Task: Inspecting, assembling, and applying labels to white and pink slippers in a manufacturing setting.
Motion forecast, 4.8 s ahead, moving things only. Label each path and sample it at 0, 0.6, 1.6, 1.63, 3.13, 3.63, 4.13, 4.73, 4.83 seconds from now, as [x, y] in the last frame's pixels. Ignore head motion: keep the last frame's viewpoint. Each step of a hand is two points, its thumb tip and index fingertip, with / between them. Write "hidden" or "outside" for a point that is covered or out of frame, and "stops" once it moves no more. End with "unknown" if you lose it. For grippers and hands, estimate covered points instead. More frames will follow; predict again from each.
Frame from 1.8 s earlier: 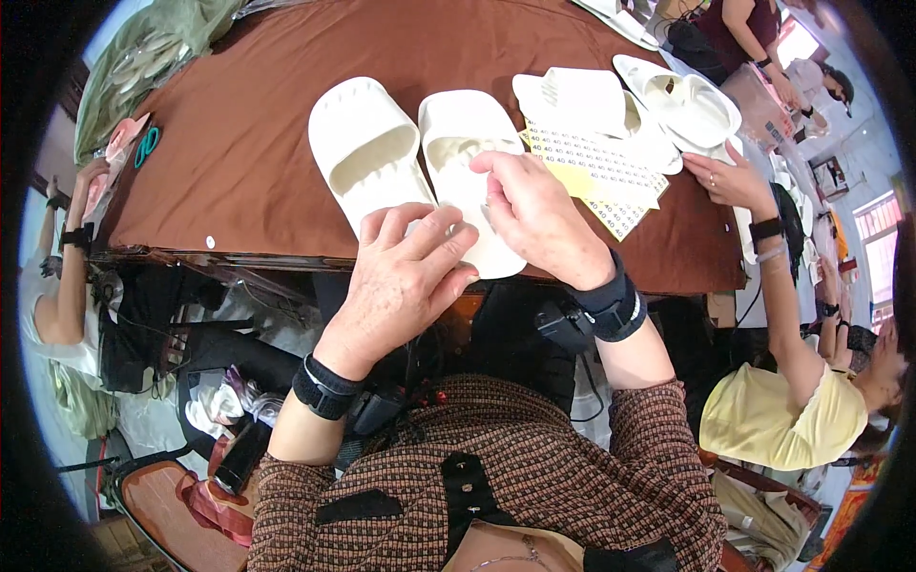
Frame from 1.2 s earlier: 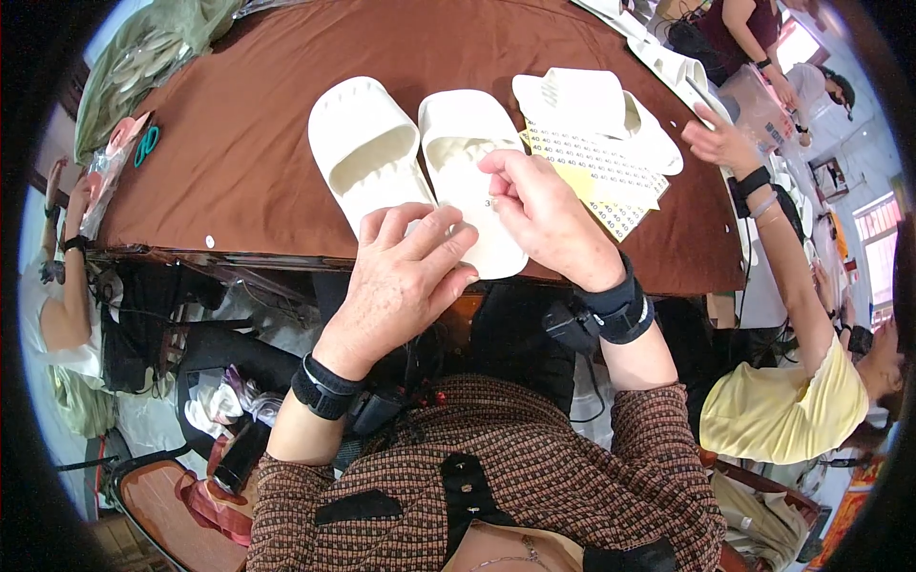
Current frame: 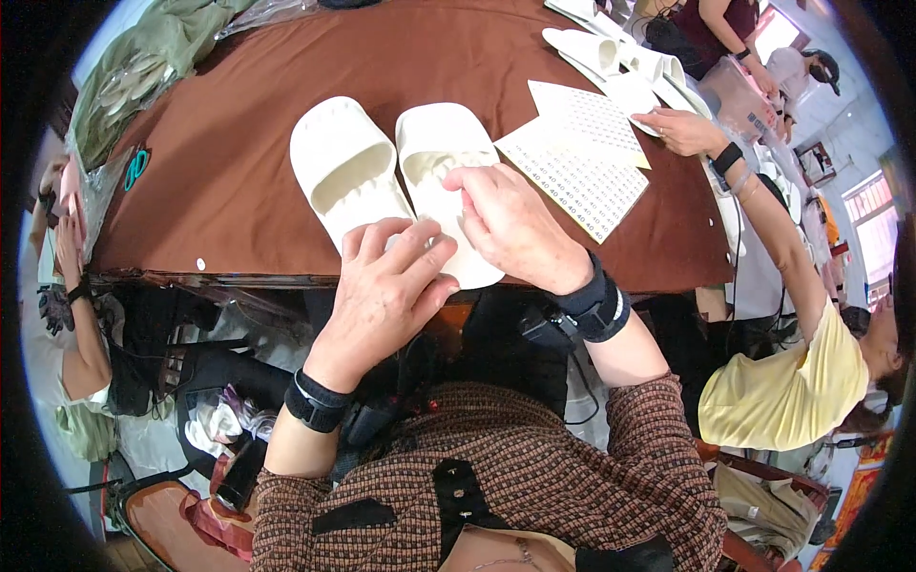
white slipper: [349, 177] [350, 177] hidden hidden [359, 201] [332, 179] [335, 161] [339, 172] [359, 168]
white slipper: [447, 186] [447, 186] [447, 186] [447, 186] [450, 195] [527, 119] [470, 166] [464, 189] [463, 192]
right hand: [466, 209]/[454, 181] [485, 201]/[471, 179] [495, 204]/[484, 186] [495, 204]/[486, 186] [447, 154]/[444, 111] [585, 92]/[586, 94] [540, 162]/[536, 166] [523, 205]/[524, 217] [499, 215]/[495, 223]

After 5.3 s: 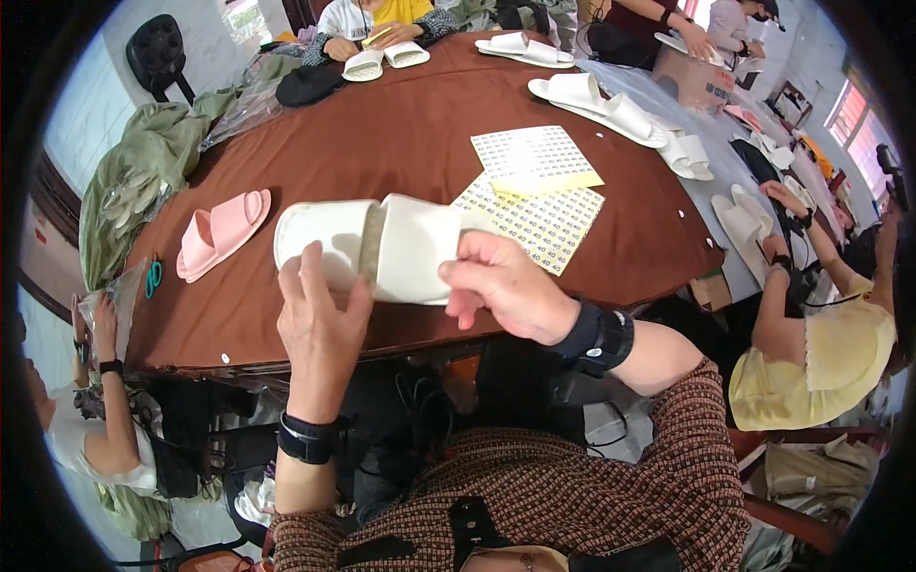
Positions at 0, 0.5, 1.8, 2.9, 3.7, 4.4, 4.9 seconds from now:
white slipper: [338, 245] [481, 126] [495, 155] stops
white slipper: [415, 250] [557, 164] [565, 162] [575, 160] stops
pink slipper: [200, 243] [200, 243] [200, 243] [224, 236] [315, 303] [315, 302] [345, 295]
pink slipper: [236, 220] [236, 220] [236, 220] [265, 223] [402, 295] [445, 261] [480, 249]
sheet of size stickers: [537, 160] hidden [525, 211] [501, 219] stops
left hand: [353, 284]/[311, 242] [457, 179]/[451, 137] [450, 255]/[460, 248] [229, 233]/[234, 233] [314, 342]/[294, 312] [273, 322]/[239, 275] [301, 301]/[297, 241]
right hand: [442, 266]/[442, 274] [593, 181]/[589, 189] [599, 174]/[590, 165] [562, 227]/[543, 223] [460, 290]/[440, 289] [515, 227]/[496, 225] [505, 142]/[492, 144]

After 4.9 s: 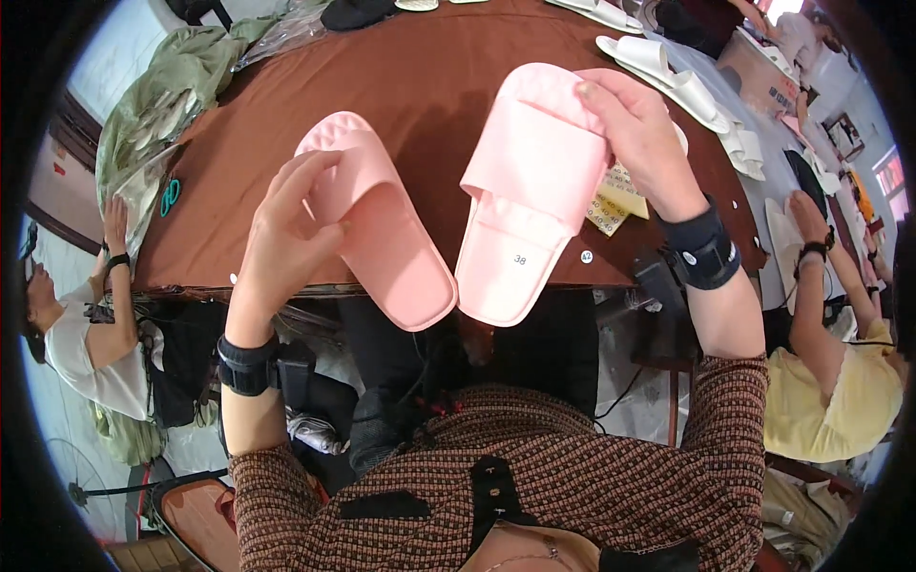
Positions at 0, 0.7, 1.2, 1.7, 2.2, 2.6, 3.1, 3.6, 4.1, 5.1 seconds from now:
pink slipper: [375, 222] [360, 205] [361, 197] [353, 195] stops
pink slipper: [530, 193] [461, 226] [462, 215] [456, 207] stops
sheet of size stickers: [621, 187] [611, 150] [605, 130] [557, 159] [554, 158] stops
left hand: [325, 222]/[331, 156] [445, 316]/[458, 258] [466, 322]/[461, 247] [463, 306]/[453, 236] [468, 311]/[451, 234] stops
right hand: [577, 85]/[561, 86] [557, 81]/[536, 63] [662, 98]/[654, 85] [592, 176]/[581, 169] [586, 177]/[575, 169] [574, 176]/[567, 166] [576, 176]/[567, 160] stops

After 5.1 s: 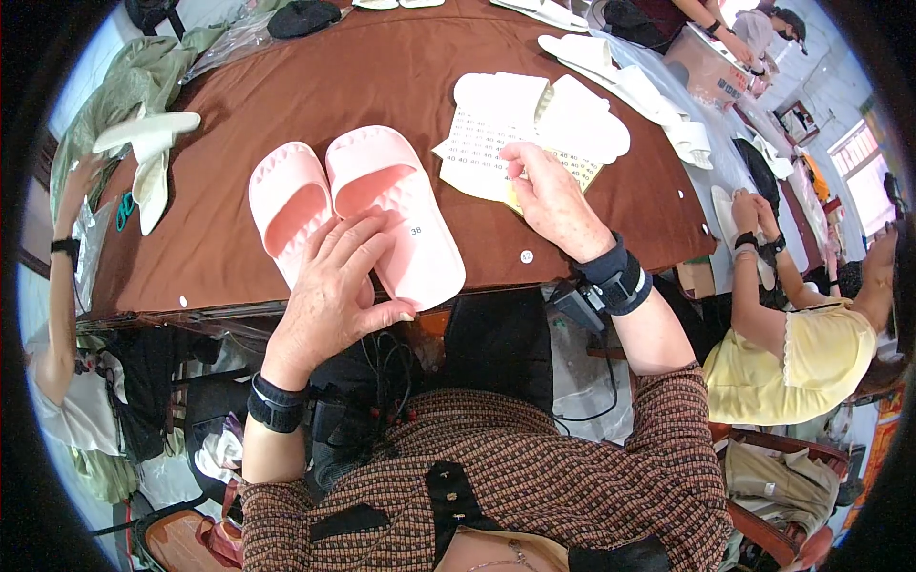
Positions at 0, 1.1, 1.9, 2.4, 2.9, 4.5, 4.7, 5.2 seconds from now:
pink slipper: [293, 209] [293, 209] [293, 209] [293, 209] [293, 209] [301, 237] stops
sheet of size stickers: [491, 157] [491, 158] [491, 158] [493, 158] [499, 157] [510, 163] stops
right hand: [518, 179]/[509, 160] [519, 177]/[506, 159] [520, 177]/[505, 160] [522, 178]/[504, 160] [526, 180]/[509, 157] [335, 244]/[310, 239] [332, 249]/[313, 241] [358, 270]/[330, 254]

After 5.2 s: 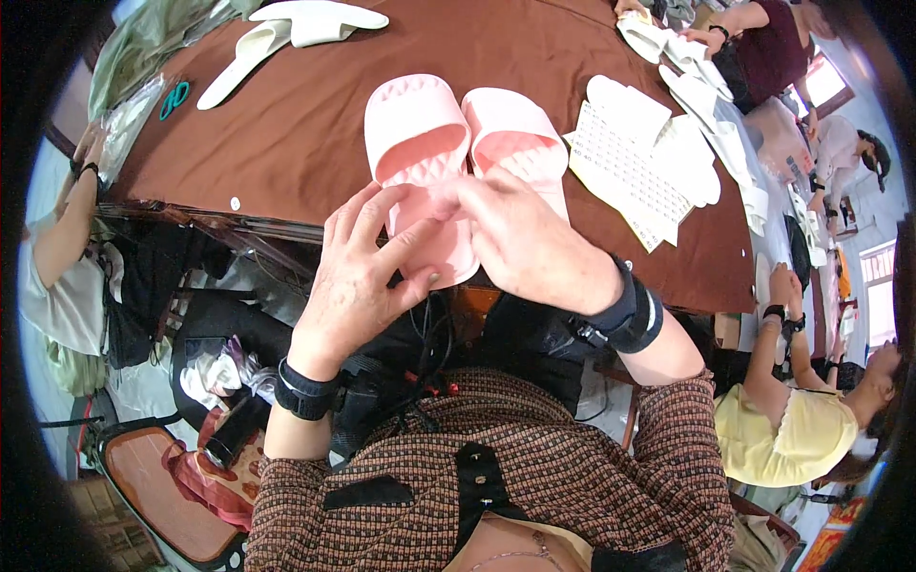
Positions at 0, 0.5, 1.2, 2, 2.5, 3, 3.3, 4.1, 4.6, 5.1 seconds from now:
pink slipper: [517, 164] [517, 164] [517, 164] [517, 164] [511, 186] [507, 186] [508, 191] [515, 185] [518, 184] [494, 187]
left hand: [424, 274]/[430, 223] [421, 273]/[427, 215] [418, 270]/[430, 209] [422, 263]/[429, 215] [424, 259]/[429, 215] [419, 255]/[431, 214] [419, 256]/[427, 223] [357, 240]/[354, 223] [410, 244]/[423, 248] [410, 256]/[419, 250]
right hand: [471, 227]/[447, 201] [467, 266]/[446, 237] [485, 212]/[463, 196] [534, 188]/[519, 169] [552, 225]/[538, 213] [555, 230]/[544, 217] [553, 242]/[545, 231] [560, 229]/[549, 217] [565, 141]/[561, 108] [509, 147]/[518, 98]

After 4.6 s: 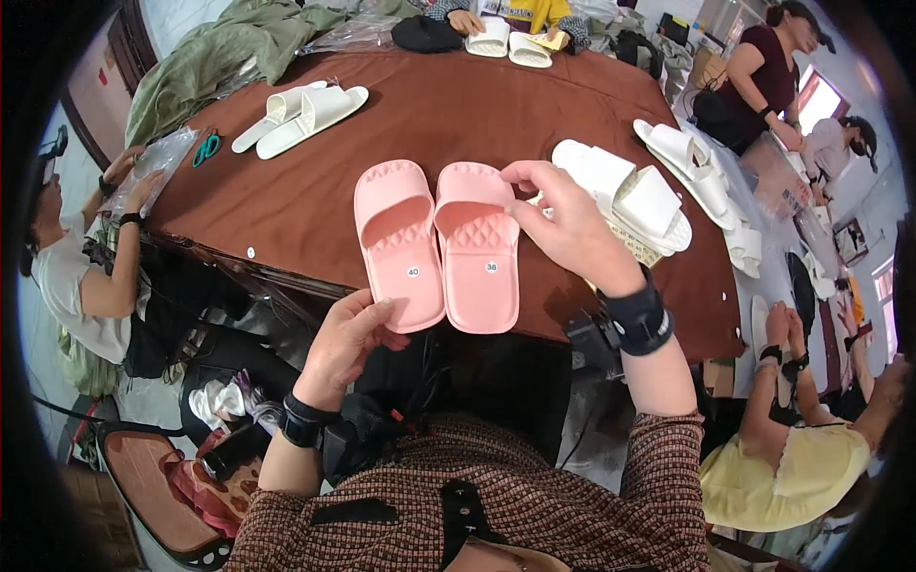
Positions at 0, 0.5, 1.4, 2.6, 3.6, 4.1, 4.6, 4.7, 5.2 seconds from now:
pink slipper: [399, 245] [390, 247] [331, 211] [433, 165] [724, 185] [745, 225] stops
pink slipper: [478, 247] [469, 251] [476, 229] [530, 270] [723, 221] [743, 238] stops
white slipper: [313, 120] [313, 120] [313, 120] [313, 120] [313, 120] [320, 116] [319, 120] [320, 119] [424, 130]
white slipper: [275, 116] [275, 116] [275, 116] [275, 116] [275, 116] [275, 116] [285, 103] [289, 101] [361, 132]
left hand: [390, 297]/[403, 302] [391, 308]/[401, 304] [365, 301]/[373, 279] [460, 307]/[454, 281] [381, 168]/[372, 154] [293, 137]/[286, 135] [304, 126]/[307, 124] [309, 125]/[313, 123] [393, 156]/[396, 146]
right hand: [514, 207]/[513, 178] [478, 215]/[491, 170] [565, 228]/[569, 244] [553, 310]/[524, 292] [737, 228]/[728, 219] [726, 237]/[720, 227] [712, 235]/[704, 230] [711, 238]/[703, 233] [694, 238]/[687, 229]

